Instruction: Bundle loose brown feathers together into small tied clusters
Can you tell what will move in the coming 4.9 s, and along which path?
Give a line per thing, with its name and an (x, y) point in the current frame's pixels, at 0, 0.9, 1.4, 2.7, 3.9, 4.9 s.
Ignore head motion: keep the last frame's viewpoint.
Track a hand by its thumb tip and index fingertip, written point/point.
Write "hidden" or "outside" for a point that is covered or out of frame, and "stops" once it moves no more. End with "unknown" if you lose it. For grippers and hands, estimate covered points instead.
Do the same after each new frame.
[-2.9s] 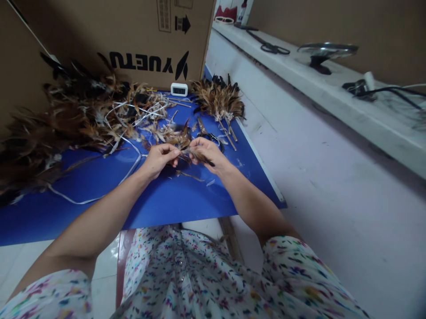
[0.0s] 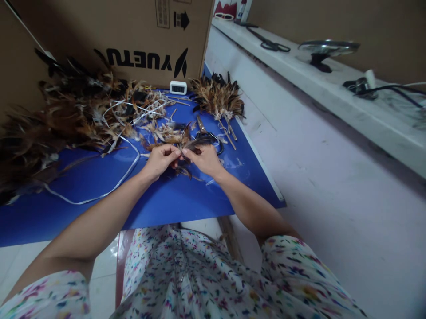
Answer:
small bunch of brown feathers: (191, 145) (191, 145) (182, 137) (183, 138) (182, 155) (183, 136)
left hand: (185, 151)/(181, 157) (181, 154)/(181, 158) (179, 147)/(176, 153) (175, 147)/(174, 153) (173, 156)/(175, 158) (182, 148)/(176, 152)
right hand: (183, 150)/(186, 158) (182, 152)/(187, 159) (181, 159)/(182, 161) (187, 150)/(183, 151) (187, 155)/(185, 158) (194, 142)/(193, 144)

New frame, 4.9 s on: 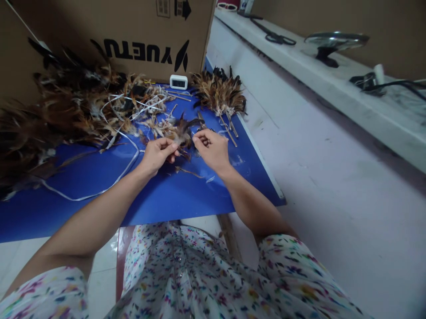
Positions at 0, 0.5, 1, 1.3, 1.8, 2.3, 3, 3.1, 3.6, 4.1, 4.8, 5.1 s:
small bunch of brown feathers: (183, 132) (186, 138) (188, 140) (189, 141) (188, 140) (189, 137) (189, 135) (189, 135) (189, 136) (189, 135) (188, 135) (184, 131)
left hand: (182, 144)/(176, 149) (186, 154)/(180, 158) (187, 158)/(182, 162) (187, 156)/(182, 160) (188, 155)/(182, 158) (188, 154)/(182, 157) (187, 152)/(182, 158) (187, 152)/(182, 158) (188, 152)/(182, 157) (186, 151)/(180, 155) (185, 150)/(179, 154) (182, 146)/(177, 150)
right hand: (194, 138)/(193, 141) (183, 156)/(185, 151) (182, 156)/(184, 153) (181, 153)/(186, 153) (182, 152)/(186, 152) (182, 150)/(186, 150) (182, 149)/(185, 149) (182, 149)/(185, 150) (182, 150)/(183, 148) (181, 150)/(182, 146) (180, 151)/(182, 146) (180, 156)/(180, 156)

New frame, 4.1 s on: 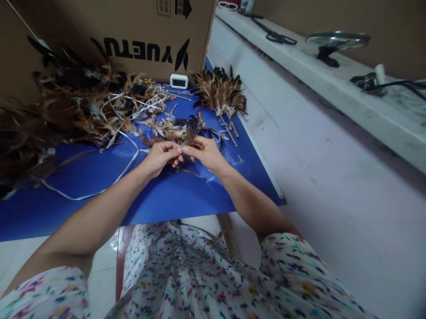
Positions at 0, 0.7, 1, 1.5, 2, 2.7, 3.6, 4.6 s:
small bunch of brown feathers: (189, 135) (189, 134) (185, 131) (173, 121) (161, 114) (159, 114) (163, 115) (165, 116)
slender reddish-brown feather: hidden hidden hidden hidden hidden (182, 146) (183, 145) (196, 149)
left hand: (187, 150)/(180, 155) (186, 149)/(180, 154) (182, 145)/(177, 150) (175, 137)/(171, 142) (165, 128)/(162, 134) (165, 128)/(161, 134) (167, 131)/(164, 136) (169, 132)/(165, 137)
right hand: (181, 149)/(182, 146) (180, 151)/(182, 145) (180, 156)/(181, 155) (185, 154)/(183, 151) (186, 157)/(182, 158) (189, 149)/(187, 151) (187, 147)/(189, 147) (196, 140)/(193, 142)

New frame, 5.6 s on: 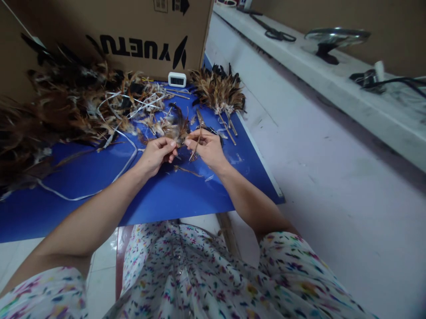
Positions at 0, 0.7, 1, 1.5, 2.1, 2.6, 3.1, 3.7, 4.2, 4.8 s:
slender reddish-brown feather: (196, 146) (195, 146) (195, 146) (195, 146) (193, 145) (194, 143) (194, 142) (190, 136) (190, 128) (198, 129)

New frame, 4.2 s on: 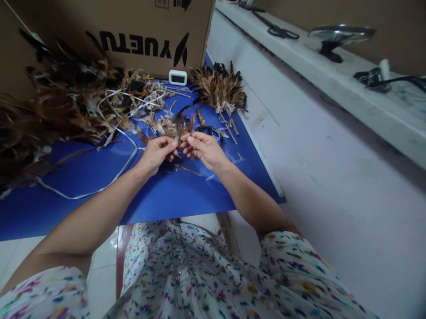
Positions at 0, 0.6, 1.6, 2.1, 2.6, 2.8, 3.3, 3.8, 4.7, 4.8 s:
right hand: (185, 138)/(183, 140) (189, 134)/(191, 138) stops

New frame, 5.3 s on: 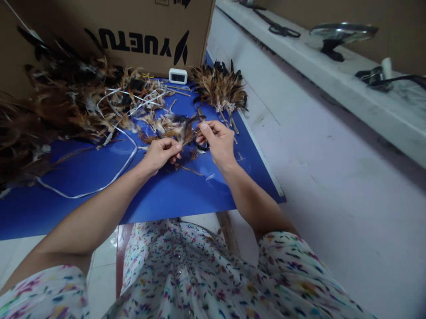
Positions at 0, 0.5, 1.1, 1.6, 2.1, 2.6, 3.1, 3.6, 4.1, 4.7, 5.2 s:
right hand: (201, 122)/(199, 127) (193, 130)/(196, 130) (181, 147)/(187, 147) (182, 147)/(188, 148) (181, 144)/(189, 148) (180, 144)/(189, 148) (181, 144)/(189, 148) (180, 144)/(189, 148) (180, 144)/(189, 149) stops

